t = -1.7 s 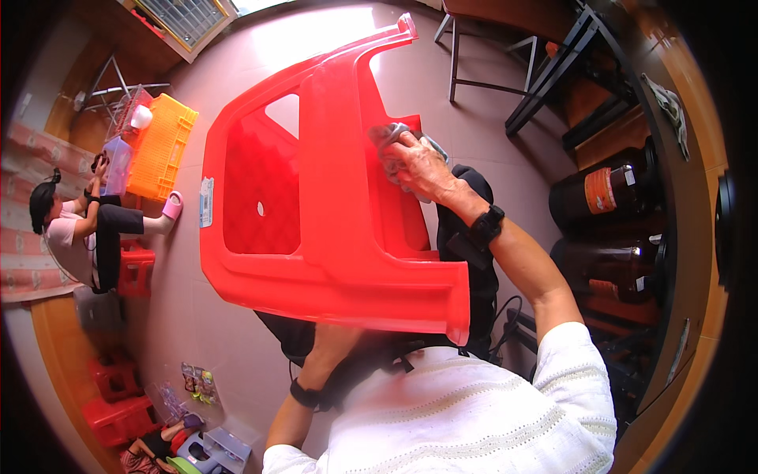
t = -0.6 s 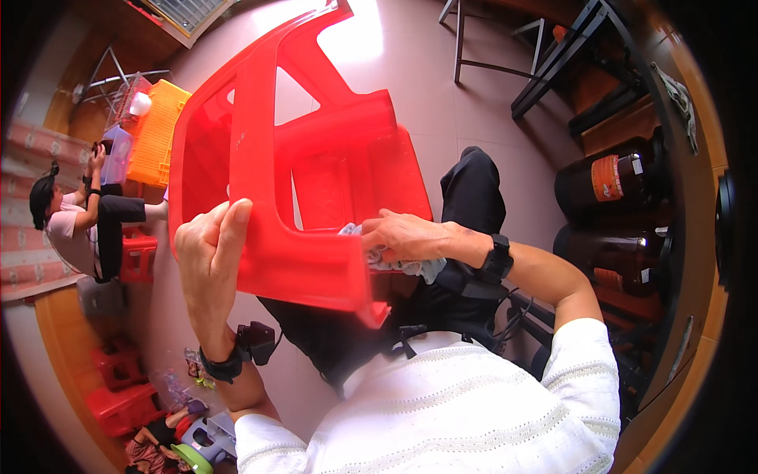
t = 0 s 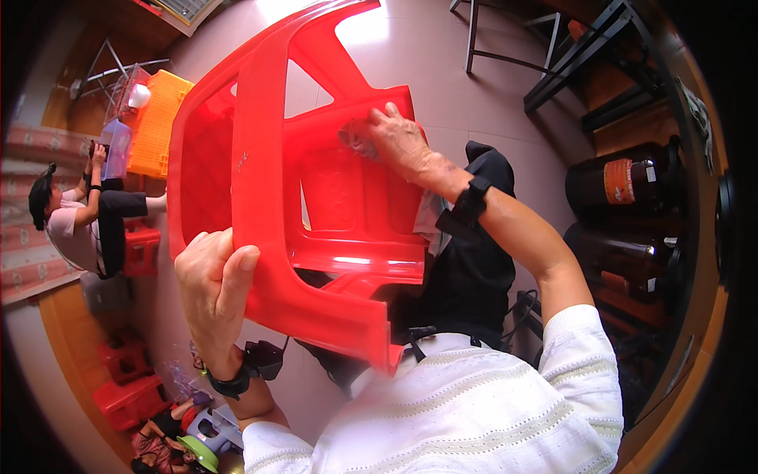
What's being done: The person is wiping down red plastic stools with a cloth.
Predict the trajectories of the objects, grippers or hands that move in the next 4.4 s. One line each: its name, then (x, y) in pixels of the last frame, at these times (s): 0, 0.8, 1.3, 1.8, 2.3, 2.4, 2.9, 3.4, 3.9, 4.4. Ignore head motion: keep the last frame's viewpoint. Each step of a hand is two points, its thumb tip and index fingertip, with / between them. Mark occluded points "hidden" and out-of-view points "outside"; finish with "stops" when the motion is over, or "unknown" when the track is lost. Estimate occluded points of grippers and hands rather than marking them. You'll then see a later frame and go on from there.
red plastic stool: (282, 190) (281, 180) (269, 189) (263, 210) (288, 191) (284, 198) (295, 188) (248, 228) (278, 230) (291, 208)
light blue-grey cloth: (362, 140) (383, 216) (361, 194) (379, 193) (398, 194) (396, 196) (384, 234) (368, 285) (373, 143) (348, 208)
left hand: (253, 244)/(244, 254) (257, 254)/(237, 260) (257, 261)/(236, 270) (251, 265)/(234, 273) (285, 331)/(252, 321) (333, 313)/(305, 295) (357, 301)/(342, 286) (231, 294)/(204, 244) (247, 222)/(233, 175) (259, 201)/(245, 161)
right hand: (373, 143)/(364, 137) (297, 246)/(285, 247) (299, 166)/(292, 163) (381, 152)/(373, 132) (408, 150)/(411, 135) (407, 148)/(408, 134) (392, 246)/(383, 196) (386, 293)/(360, 269) (393, 156)/(382, 126) (358, 243)/(354, 225)

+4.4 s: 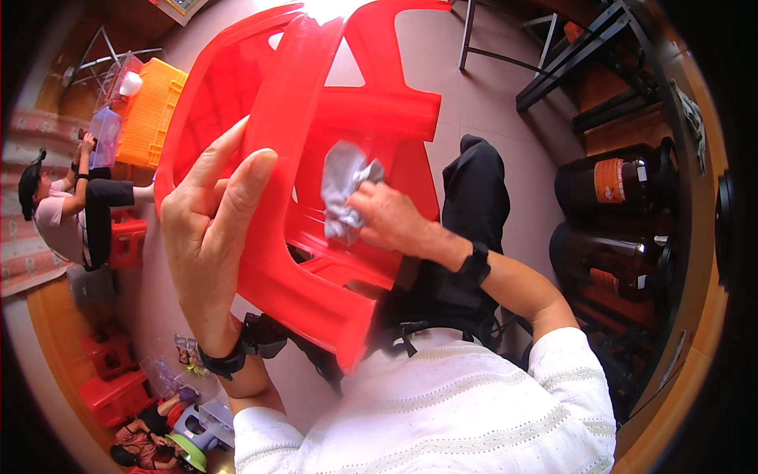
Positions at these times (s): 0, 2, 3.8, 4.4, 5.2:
red plastic stool: (296, 166) (296, 151) (285, 141) (289, 166) (258, 181)
light blue-grey cloth: (347, 190) (344, 125) (357, 113) (386, 135) (225, 96)
left hand: (263, 150)/(248, 117) (260, 152)/(245, 120) (265, 151)/(243, 109) (257, 164)/(240, 125) (255, 191)/(235, 143)
right hand: (356, 226)/(353, 207) (301, 133)/(299, 125) (315, 124)/(314, 118) (402, 126)/(400, 100) (231, 59)/(212, 67)

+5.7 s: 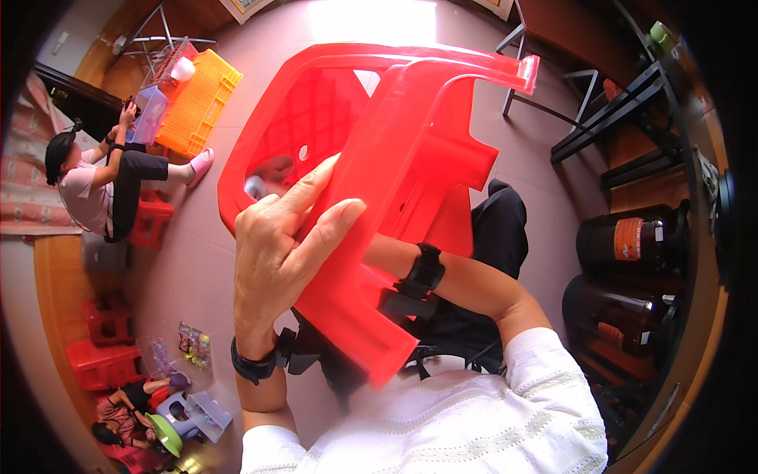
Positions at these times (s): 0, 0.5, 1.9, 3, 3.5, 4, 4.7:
red plastic stool: (361, 184) (385, 179) (330, 201) (299, 209) (169, 277) (178, 295) (158, 298)
light blue-grey cloth: (265, 180) (321, 223) hidden (471, 270) (353, 241) (251, 272) (159, 253)
left hand: (345, 205)/(324, 160) (333, 184)/(319, 153) (314, 200)/(302, 174) (264, 278)/(227, 255) (146, 348)/(152, 317) (154, 382)/(151, 351) (154, 379)/(152, 350)
right hand: (272, 217)/(263, 197) (328, 228)/(317, 215) (395, 277)/(385, 269) (478, 289)/(481, 275) (369, 269)/(362, 242) (277, 285)/(263, 249) (182, 287)/(173, 262)

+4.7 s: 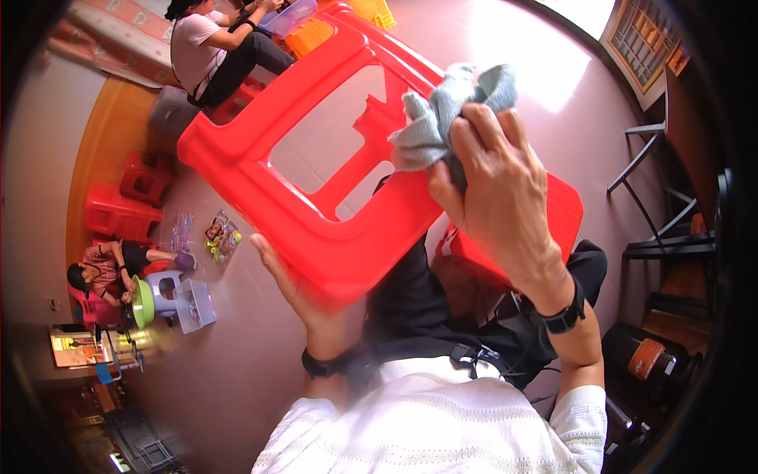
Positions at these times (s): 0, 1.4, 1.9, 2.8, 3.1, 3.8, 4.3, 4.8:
red plastic stool: (332, 160) (350, 159) (332, 192) (329, 192) (333, 186) (331, 218) (324, 211) (329, 221)
light blue-grey cloth: (448, 116) (310, 202) (423, 155) (412, 163) (417, 237) (514, 194) (496, 190) (498, 190)
left hand: (253, 248)/(260, 214) (306, 260)/(316, 223) (260, 271)/(264, 235) (286, 279)/(292, 237) (283, 263)/(283, 230) (279, 240)/(293, 225) (288, 237)/(299, 227) (293, 253)/(306, 243)
right hand: (445, 163)/(458, 135) (342, 254)/(314, 212) (432, 159)/(439, 152) (412, 178)/(416, 155) (426, 247)/(426, 232) (512, 224)/(519, 203) (497, 220)/(501, 197) (500, 222)/(505, 199)

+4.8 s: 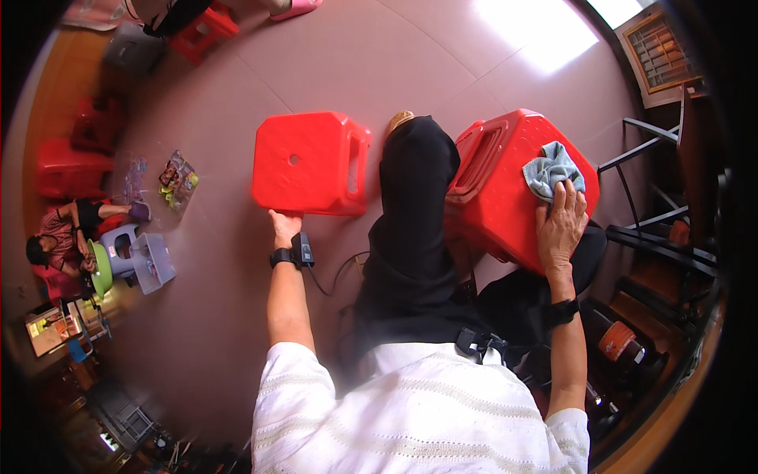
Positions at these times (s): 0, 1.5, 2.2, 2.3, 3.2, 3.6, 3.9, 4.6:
light blue-grey cloth: (552, 171) (504, 203) (539, 133) (549, 135) (499, 189) (479, 187) (501, 124) (567, 156)
left hand: (264, 204)/(280, 191) (488, 162)/(485, 166) (497, 177)/(492, 174) (494, 179)/(491, 176) (480, 156)/(479, 164) (458, 126)/(457, 132) (455, 119)/(455, 126) (483, 146)/(491, 137)
right hand: (545, 206)/(559, 184) (510, 228)/(506, 199) (543, 130)/(552, 114) (557, 135)/(564, 123) (489, 233)/(490, 191) (469, 186)/(472, 172) (494, 114)/(500, 109) (565, 144)/(569, 145)

